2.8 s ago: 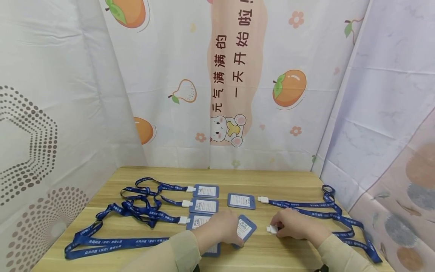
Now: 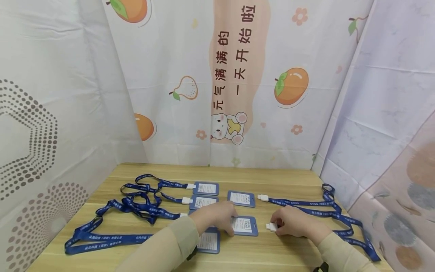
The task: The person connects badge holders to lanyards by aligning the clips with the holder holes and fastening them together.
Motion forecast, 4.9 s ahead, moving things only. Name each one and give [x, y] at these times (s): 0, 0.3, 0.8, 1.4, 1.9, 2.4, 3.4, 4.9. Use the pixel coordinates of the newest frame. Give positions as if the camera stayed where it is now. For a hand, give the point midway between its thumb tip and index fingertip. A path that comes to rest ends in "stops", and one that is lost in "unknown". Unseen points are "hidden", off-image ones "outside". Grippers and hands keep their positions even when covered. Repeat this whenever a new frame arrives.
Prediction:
right hand: [279, 231] [279, 231] [279, 232] [278, 232] [276, 233] [274, 232] [271, 232] [269, 231]

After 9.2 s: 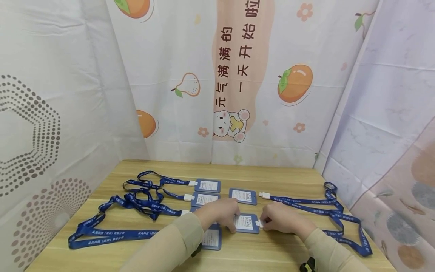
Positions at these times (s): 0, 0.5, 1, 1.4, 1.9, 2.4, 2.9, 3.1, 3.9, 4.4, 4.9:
blue lanyard with white clip: [334, 234] [334, 234] [333, 234] [332, 236] [335, 238] [295, 229] stops
left hand: [241, 228] [242, 228] [242, 227] [242, 227] [242, 226] [245, 210] [244, 190] [244, 186] [241, 175] stops
right hand: [266, 228] [266, 227] [266, 228] [266, 227] [266, 228] [267, 214] [269, 198] [270, 191] [269, 176] stops

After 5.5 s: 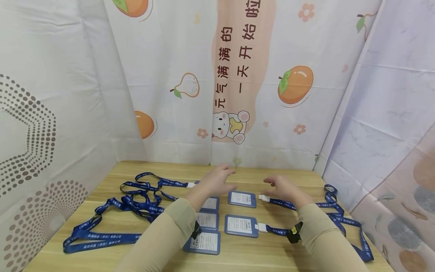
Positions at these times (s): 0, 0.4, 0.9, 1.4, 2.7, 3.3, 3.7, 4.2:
left hand: [240, 181] [241, 184] [240, 187] [240, 189] [249, 187] [247, 189] [246, 196] [240, 204]
right hand: [268, 188] [268, 195] [268, 199] [270, 203] [273, 208] stops

